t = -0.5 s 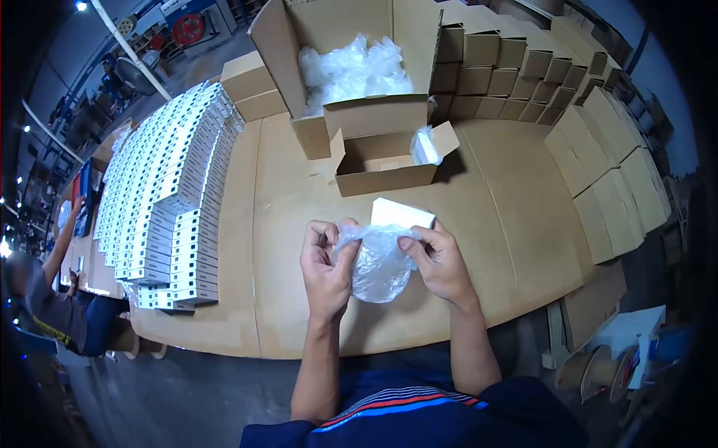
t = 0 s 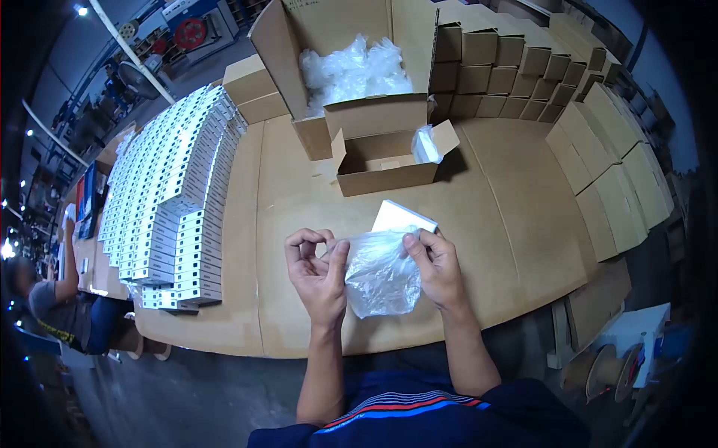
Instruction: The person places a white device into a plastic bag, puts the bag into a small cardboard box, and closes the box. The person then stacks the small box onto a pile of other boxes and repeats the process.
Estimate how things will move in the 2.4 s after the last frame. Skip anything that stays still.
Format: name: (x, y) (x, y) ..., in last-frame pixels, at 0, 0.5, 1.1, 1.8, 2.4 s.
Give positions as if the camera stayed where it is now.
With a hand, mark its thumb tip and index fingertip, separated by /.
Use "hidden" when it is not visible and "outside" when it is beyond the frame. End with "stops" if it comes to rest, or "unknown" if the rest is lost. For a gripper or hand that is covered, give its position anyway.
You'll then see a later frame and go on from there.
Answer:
clear plastic bag: (380, 272) (381, 262) (389, 258) (383, 244) (387, 260)
flat white square device: (403, 222) (413, 226) (416, 233) (425, 233) (428, 189)
left hand: (347, 243)/(319, 236) (354, 240)/(344, 227) (369, 240)/(364, 238) (389, 266)/(368, 236) (394, 275)/(371, 250)
right hand: (400, 243)/(398, 251) (401, 250)/(404, 252) (402, 261)/(410, 254) (410, 255)/(410, 256) (442, 204)/(469, 176)

